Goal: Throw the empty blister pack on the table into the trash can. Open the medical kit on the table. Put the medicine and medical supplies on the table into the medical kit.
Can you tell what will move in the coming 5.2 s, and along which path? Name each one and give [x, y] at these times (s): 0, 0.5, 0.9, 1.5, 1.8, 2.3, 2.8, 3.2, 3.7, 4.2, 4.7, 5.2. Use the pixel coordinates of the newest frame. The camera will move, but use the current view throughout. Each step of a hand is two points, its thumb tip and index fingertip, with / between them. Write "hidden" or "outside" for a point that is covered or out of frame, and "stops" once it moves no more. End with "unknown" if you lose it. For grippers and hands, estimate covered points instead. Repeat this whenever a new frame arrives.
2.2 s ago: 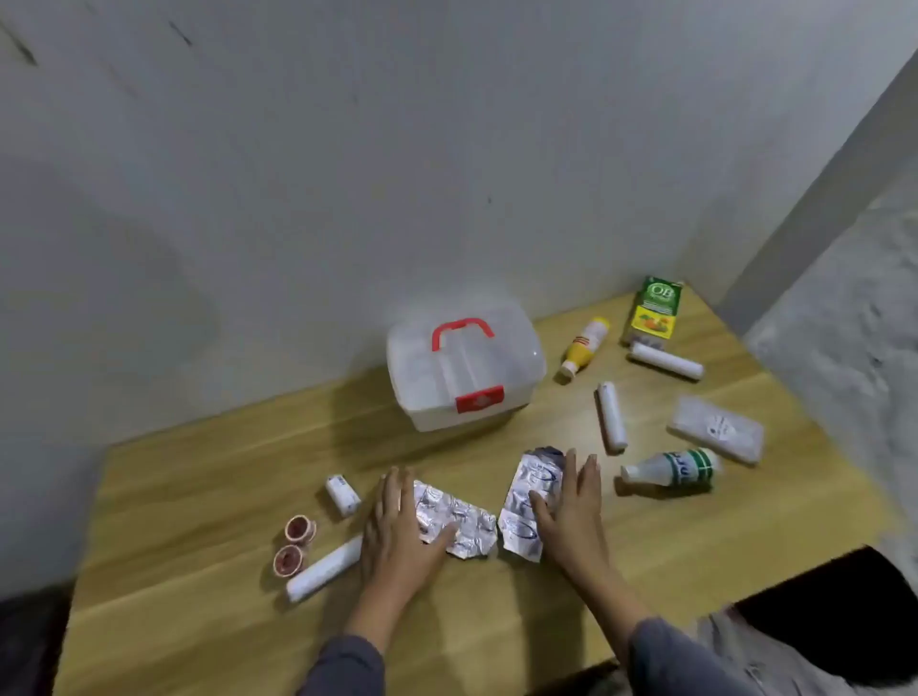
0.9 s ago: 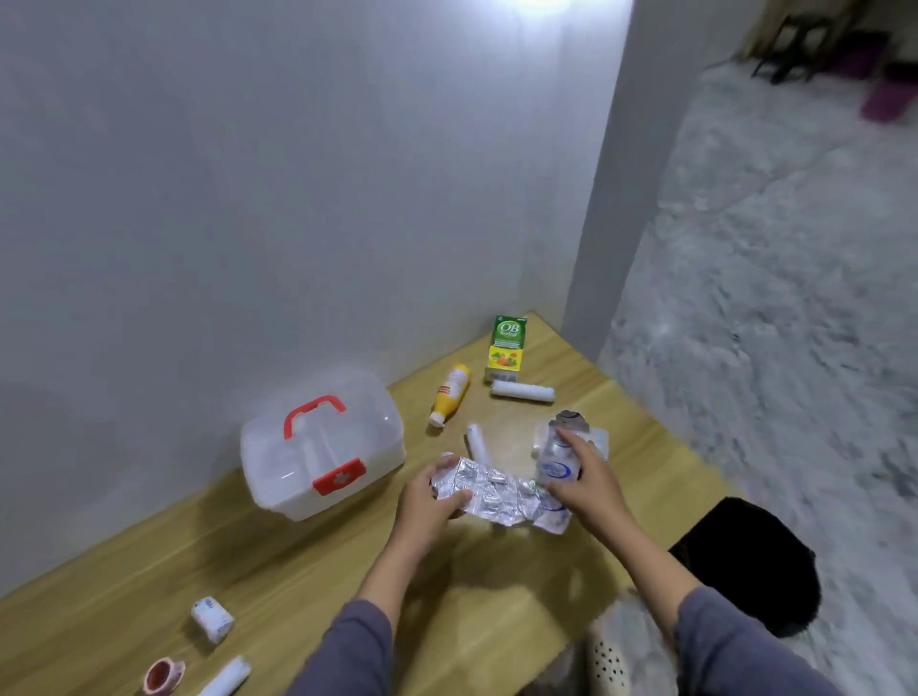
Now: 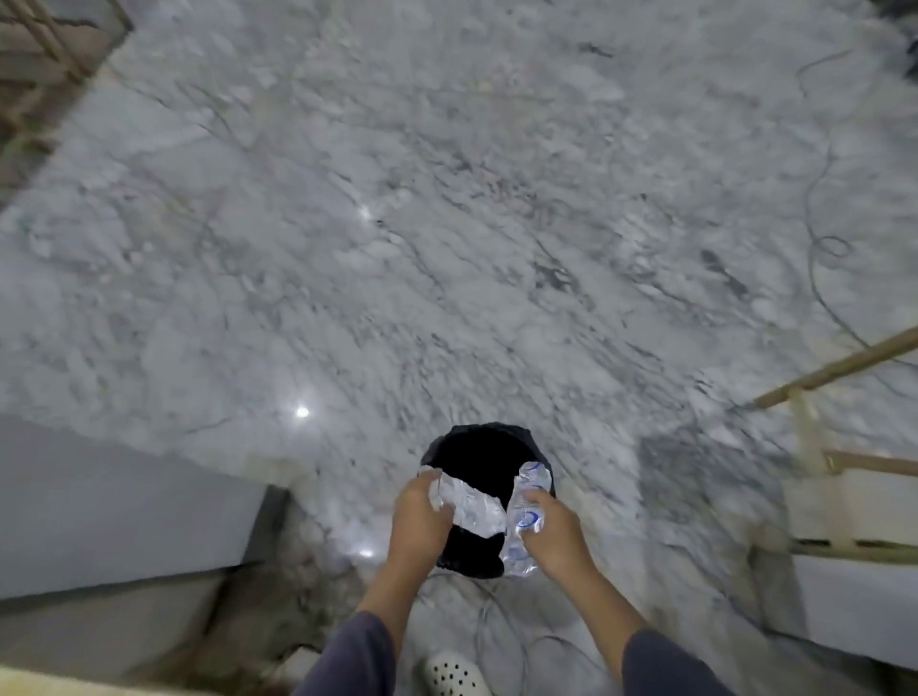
silver blister pack with blue logo: [526, 518] [497, 507] [497, 507] hidden hidden hidden hidden hidden hidden hidden hidden hidden
left hand: [446, 505]/[439, 476] [467, 496]/[437, 449] [97, 499]/[10, 419] unknown
right hand: [533, 536]/[523, 500] [523, 519]/[542, 473] [295, 444]/[318, 335] unknown

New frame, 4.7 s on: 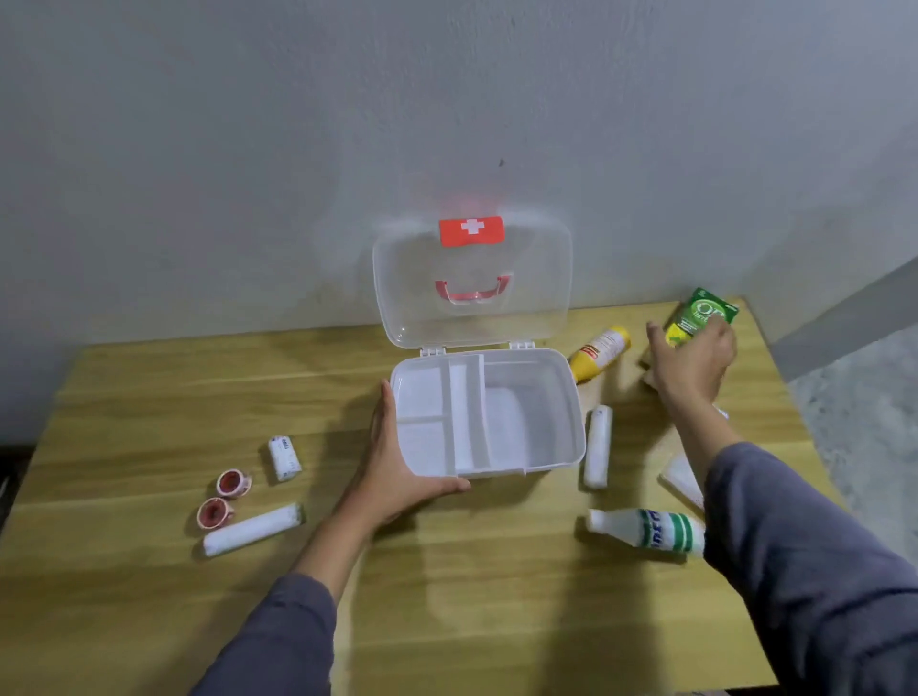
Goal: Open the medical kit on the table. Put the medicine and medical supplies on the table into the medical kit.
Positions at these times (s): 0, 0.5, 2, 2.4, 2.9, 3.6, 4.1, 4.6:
green and yellow medicine box: [696, 321] [678, 324] [508, 397] [510, 413] stops
clear flat plastic case: [683, 481] [683, 481] [683, 481] [700, 473] [664, 433] [516, 392] stops
left hand: [467, 484]/[376, 378] [478, 483]/[404, 371] [476, 479]/[411, 375] [476, 479]/[418, 375] [479, 478]/[423, 375] [477, 474]/[406, 367] [479, 474]/[415, 369] [479, 475]/[420, 378]
right hand: [654, 319]/[707, 316] [648, 346]/[701, 333] [517, 406]/[501, 377] [666, 457]/[690, 429] [631, 442]/[667, 395] [509, 420]/[499, 353] [511, 415]/[504, 361] [511, 408]/[509, 363]

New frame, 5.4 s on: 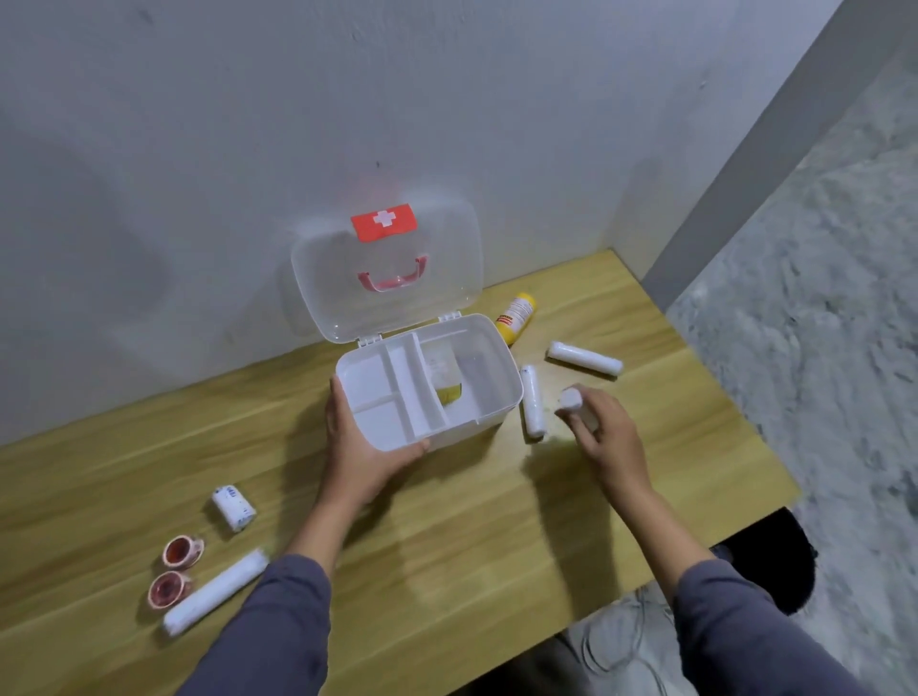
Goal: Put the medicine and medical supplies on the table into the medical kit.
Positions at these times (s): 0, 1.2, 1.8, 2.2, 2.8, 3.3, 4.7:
white bottle with green label: [581, 409] [463, 398] stops
yellow bottle with white cap: [514, 319] [508, 323] [530, 307] [490, 376] [493, 388] stops
white gauze roll: [585, 359] [585, 359] [585, 359] [585, 359] [585, 359] [556, 389] [546, 381]
left hand: [431, 441]/[361, 366] [434, 438]/[367, 364] [440, 437]/[365, 368] [450, 434]/[372, 363] [441, 434]/[372, 364] stops
right hand: [562, 411]/[564, 394] [509, 352]/[485, 320] [525, 308]/[525, 289] [479, 379]/[476, 365] [547, 350]/[551, 324] [531, 397]/[547, 383] [532, 409]/[552, 377]

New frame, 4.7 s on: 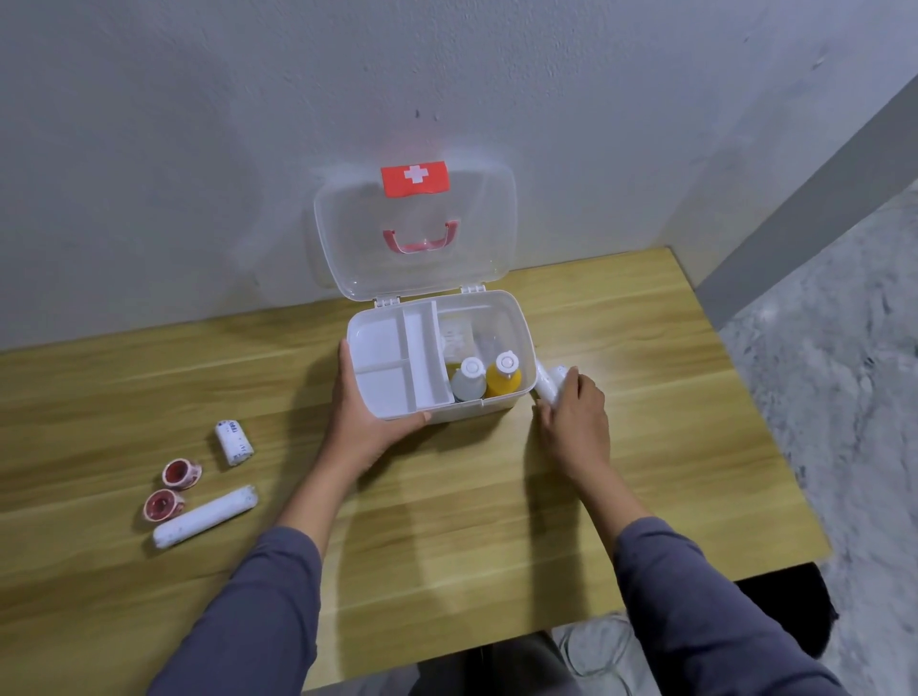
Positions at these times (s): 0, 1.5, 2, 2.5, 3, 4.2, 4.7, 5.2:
white gauze roll: [561, 379] [508, 316] [499, 311] stops
white gauze roll: [544, 383] [491, 337] [483, 336] stops
long white gauze roll: [205, 517] [205, 517] [205, 517] [205, 517] [207, 449] [313, 367] [341, 409] [381, 371]
small white bandage roll: [234, 442] [234, 442] [234, 442] [234, 442] [249, 414] [343, 379] [402, 392] hidden
left hand: [434, 412]/[379, 330] [433, 412]/[373, 329] [436, 417]/[330, 341] [257, 503]/[205, 478] [270, 423]/[237, 393] [366, 380]/[341, 365] [419, 404]/[401, 374] [406, 397]/[389, 374]
right hand: [544, 405]/[572, 375] [494, 337]/[507, 301] [526, 333]/[520, 308] [525, 332]/[517, 314] [530, 335]/[522, 320] [527, 333]/[519, 320] [526, 333]/[513, 318] [526, 332]/[513, 315]

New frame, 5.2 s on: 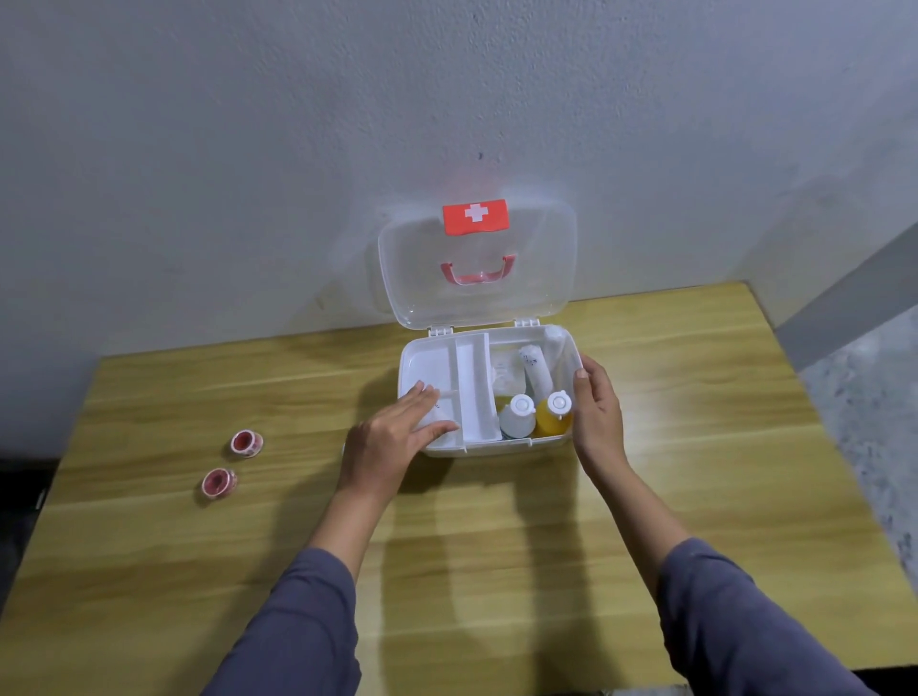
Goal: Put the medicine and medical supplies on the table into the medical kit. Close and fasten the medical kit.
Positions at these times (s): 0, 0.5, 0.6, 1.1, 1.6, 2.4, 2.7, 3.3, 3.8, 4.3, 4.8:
long white gauze roll: [430, 399] [470, 366] [470, 360] [459, 371] [465, 377] [477, 394] stops
red and white tape roll: [245, 443] [245, 443] [245, 443] [245, 443] [245, 443] [245, 443] [245, 443] [283, 416] [419, 335] [438, 354] [433, 351]
red and white tape roll: [218, 484] [218, 484] [218, 484] [218, 484] [218, 484] [218, 484] [222, 477] [285, 437] [409, 362] [411, 369] [414, 376]
left hand: [453, 430]/[438, 404] [503, 348]/[479, 341] [494, 344]/[472, 330] [470, 368]/[455, 348] [481, 395]/[468, 354] [278, 441]/[233, 436] [256, 461]/[198, 464] [304, 423]/[290, 413] [435, 353]/[423, 321] [452, 374]/[432, 340] [427, 378]/[416, 347]
right hand: [580, 370]/[566, 351] [579, 367]/[565, 352] [578, 365]/[564, 351] [577, 363]/[562, 348] [575, 361]/[562, 349] [574, 362]/[562, 350] [577, 365]/[568, 350] [557, 368]/[550, 356] [585, 357]/[572, 345] [575, 363]/[562, 348] [574, 360]/[561, 347]

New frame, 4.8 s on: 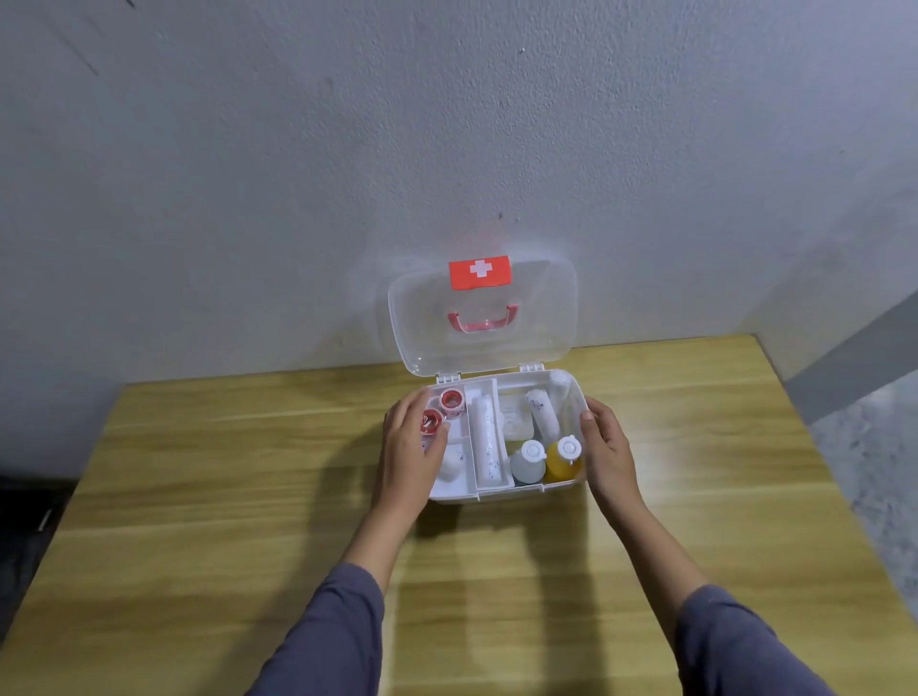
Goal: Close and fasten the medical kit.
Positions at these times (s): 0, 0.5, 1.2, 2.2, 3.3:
clear medical kit with red handle: [501, 426] [500, 427] [506, 418] [508, 422] [503, 371]
left hand: [440, 421]/[431, 389] [477, 500]/[407, 437] [485, 481]/[443, 416] [477, 480]/[420, 418] [487, 414]/[423, 355]
right hand: [585, 409]/[572, 395] [488, 291]/[492, 254] [522, 421]/[519, 401] [512, 474]/[524, 424] [524, 406]/[581, 337]

